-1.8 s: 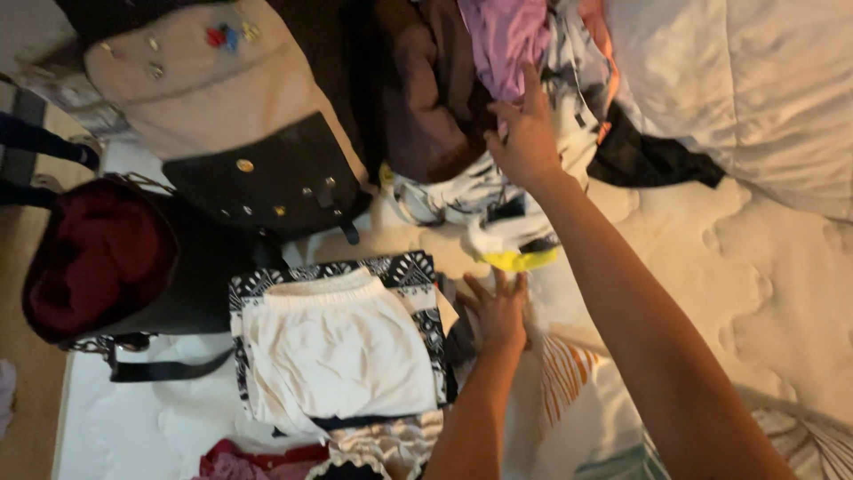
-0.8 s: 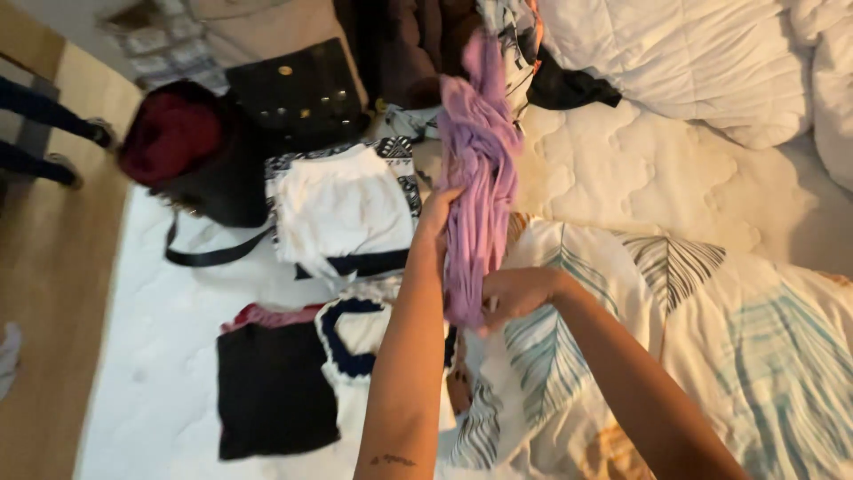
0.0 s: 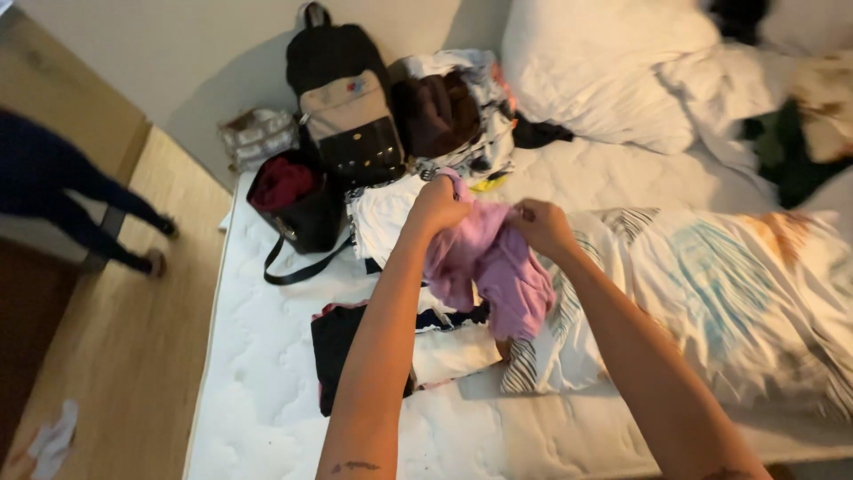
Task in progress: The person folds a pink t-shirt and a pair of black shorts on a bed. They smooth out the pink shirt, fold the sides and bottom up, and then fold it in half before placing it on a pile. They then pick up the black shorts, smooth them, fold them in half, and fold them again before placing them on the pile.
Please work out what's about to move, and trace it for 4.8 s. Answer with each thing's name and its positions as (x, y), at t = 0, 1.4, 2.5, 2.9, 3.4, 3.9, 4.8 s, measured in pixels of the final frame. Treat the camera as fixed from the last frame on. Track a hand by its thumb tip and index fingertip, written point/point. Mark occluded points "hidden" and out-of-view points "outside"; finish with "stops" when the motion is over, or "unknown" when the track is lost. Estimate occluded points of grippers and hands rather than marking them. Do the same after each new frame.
pink t-shirt: (490, 260) (653, 268) (732, 222) (739, 233) (757, 215) (776, 190) (845, 160)
left hand: (470, 208)/(457, 187) (659, 309)/(643, 276) (725, 166)/(714, 137) (768, 132)/(779, 110) (686, 212)/(681, 204) (654, 171)/(669, 134) (618, 127)/(619, 124)
right hand: (510, 227)/(514, 216) (721, 289)/(770, 266) (831, 116)/(815, 87) (753, 163)/(752, 103) (851, 95)/(830, 84) outside outside

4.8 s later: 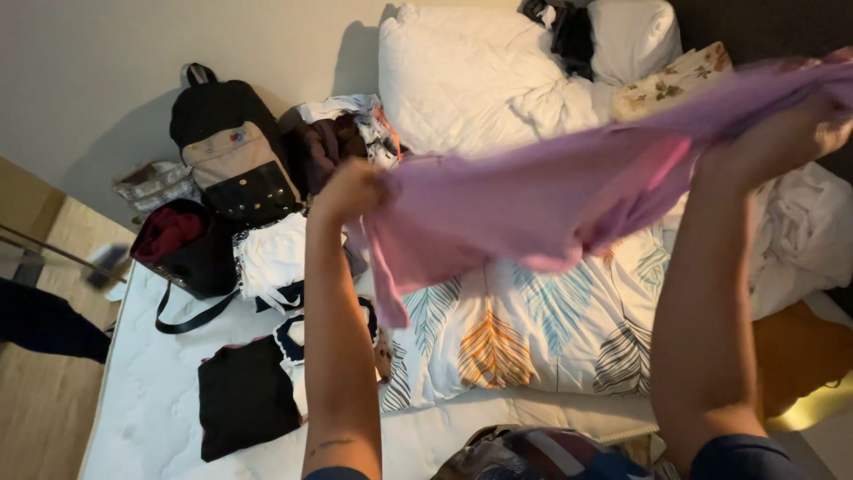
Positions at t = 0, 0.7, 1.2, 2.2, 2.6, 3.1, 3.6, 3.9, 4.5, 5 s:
pink t-shirt: (546, 200) (523, 304) (509, 304) (516, 329) (508, 331) (523, 322) (516, 323) (517, 318) (519, 308) (517, 290)
left hand: (389, 182)/(394, 179) (411, 197)/(410, 196) (450, 290)/(440, 271) (390, 377)/(384, 381) (355, 363)/(353, 370) (394, 398)/(382, 389) (451, 374)/(446, 380) (448, 351)/(451, 348) (468, 360)/(461, 353) (478, 282)/(469, 292)
right hand: (825, 81)/(820, 73) (697, 166)/(689, 153) (571, 287)/(590, 269) (594, 426)/(599, 433) (693, 442)/(688, 434) (656, 396)/(655, 392) (595, 378)/(595, 369) (600, 335)/(594, 332) (566, 347)/(573, 347) (572, 320)/(571, 311)

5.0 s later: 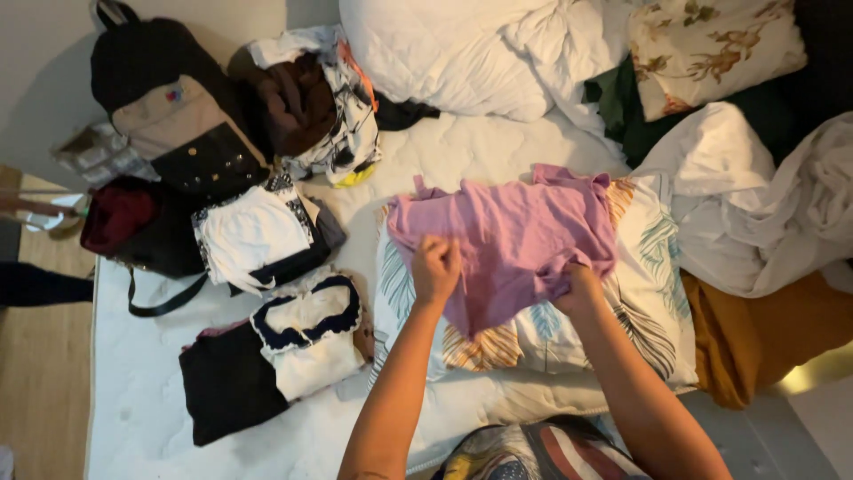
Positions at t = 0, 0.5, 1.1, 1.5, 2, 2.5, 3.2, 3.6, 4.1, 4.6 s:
pink t-shirt: (504, 243) (496, 162) (553, 222) (526, 249) (533, 255) (518, 249) (547, 247) (556, 241) (551, 235) (552, 233)
left hand: (460, 244)/(451, 254) (329, 73)/(345, 82) (309, 269)/(313, 262) (359, 334)/(351, 326) (351, 329)/(348, 324) (502, 325)/(503, 328) (573, 342)/(582, 334) (663, 305)/(668, 297) (684, 287)/(682, 280) (537, 297)/(522, 273)
right hand: (562, 266)/(561, 257) (684, 61)/(670, 51) (794, 263)/(790, 264) (634, 348)/(650, 324) (706, 355)/(712, 349) (671, 317)/(670, 315) (717, 284)/(733, 274) (649, 354)/(661, 340) (634, 372)/(640, 376) (638, 334)/(643, 328)

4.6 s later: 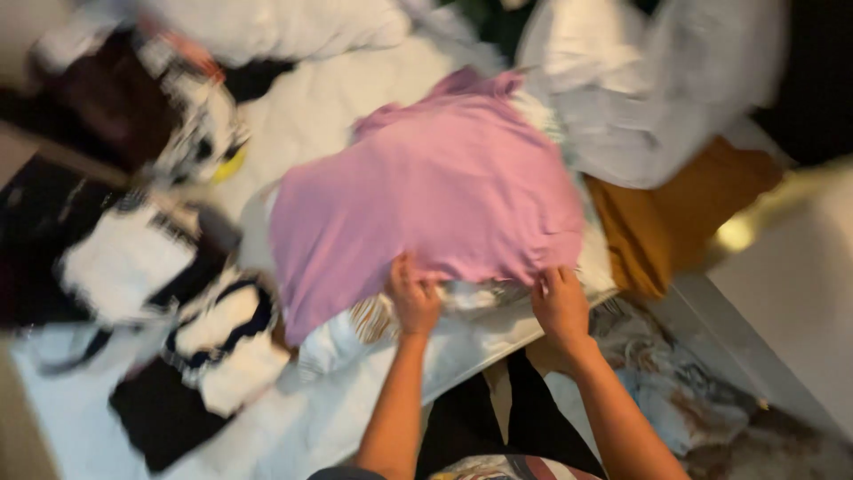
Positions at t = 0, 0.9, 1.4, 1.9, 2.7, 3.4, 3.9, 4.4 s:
pink t-shirt: (429, 200) (397, 218) (388, 203) (383, 196) (398, 189) (412, 193) (391, 158) (387, 144)
left hand: (431, 274)/(409, 252) (264, 326)/(260, 334) (236, 259)/(233, 256) (336, 259)/(331, 238) (274, 243)/(268, 240) (286, 281)/(284, 278) (208, 246)/(196, 224) (138, 280)/(107, 243)
right hand: (537, 284)/(542, 275) (586, 247)/(585, 241) (508, 135)/(513, 128) (460, 182)/(463, 171) (535, 169)/(553, 166) (563, 188)/(558, 184) (574, 68)/(573, 63) unknown

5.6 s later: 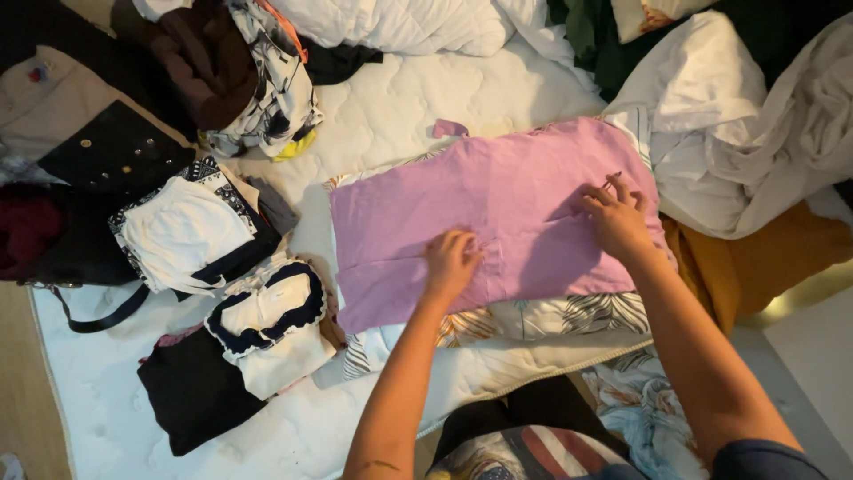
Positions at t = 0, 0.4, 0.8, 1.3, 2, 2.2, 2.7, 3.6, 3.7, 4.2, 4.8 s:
pink t-shirt: (490, 224) (492, 224) (489, 218) (491, 210) (498, 233) (500, 239) (489, 223) (490, 247) (485, 246) (501, 235) (504, 245)
left hand: (480, 253)/(472, 237) (552, 253)/(540, 230) (566, 224)/(563, 220) (497, 196)/(479, 163) (348, 207)/(326, 194) (367, 199)/(365, 182) (321, 215)/(319, 211) (487, 245)/(483, 228) (546, 240)/(545, 220) (564, 224)/(567, 214) (594, 207)/(592, 201)
right hand: (596, 218)/(578, 202) (633, 212)/(614, 194) (641, 205)/(637, 193) (525, 196)/(528, 166) (587, 134)/(584, 118) (554, 146)/(530, 125) (616, 140)/(615, 123) (612, 238)/(622, 214) (610, 236)/(614, 215) (648, 212)/(641, 203) (631, 172)/(634, 164)

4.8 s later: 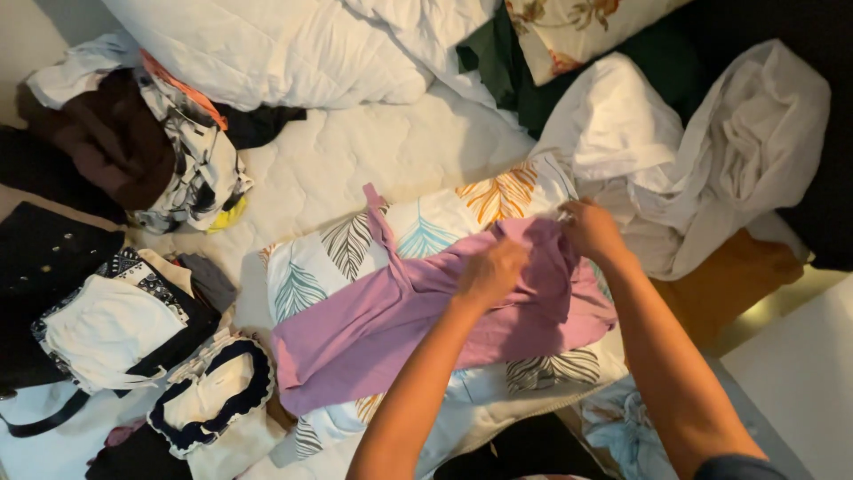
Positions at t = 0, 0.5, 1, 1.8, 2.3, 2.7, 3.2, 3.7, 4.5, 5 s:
pink t-shirt: (446, 309) (452, 300) (445, 296) (439, 299) (431, 301) (427, 302) (421, 310) (428, 310) (438, 312) (428, 310)
left hand: (526, 267)/(524, 260) (542, 285)/(547, 270) (563, 309)/(565, 292) (388, 229)/(378, 241) (372, 236)/(367, 224) (374, 248)/(374, 236) (353, 279)/(347, 271) (359, 309)/(352, 301) (410, 273)/(410, 256) (393, 264)/(399, 267)
right hand: (562, 222)/(564, 212) (576, 184)/(577, 184) (561, 214)/(569, 206) (429, 237)/(426, 231) (394, 233)/(389, 223) (404, 249)/(381, 234) (427, 249)/(430, 245) (474, 261)/(474, 249) (429, 272)/(421, 273) (420, 258)/(419, 248)

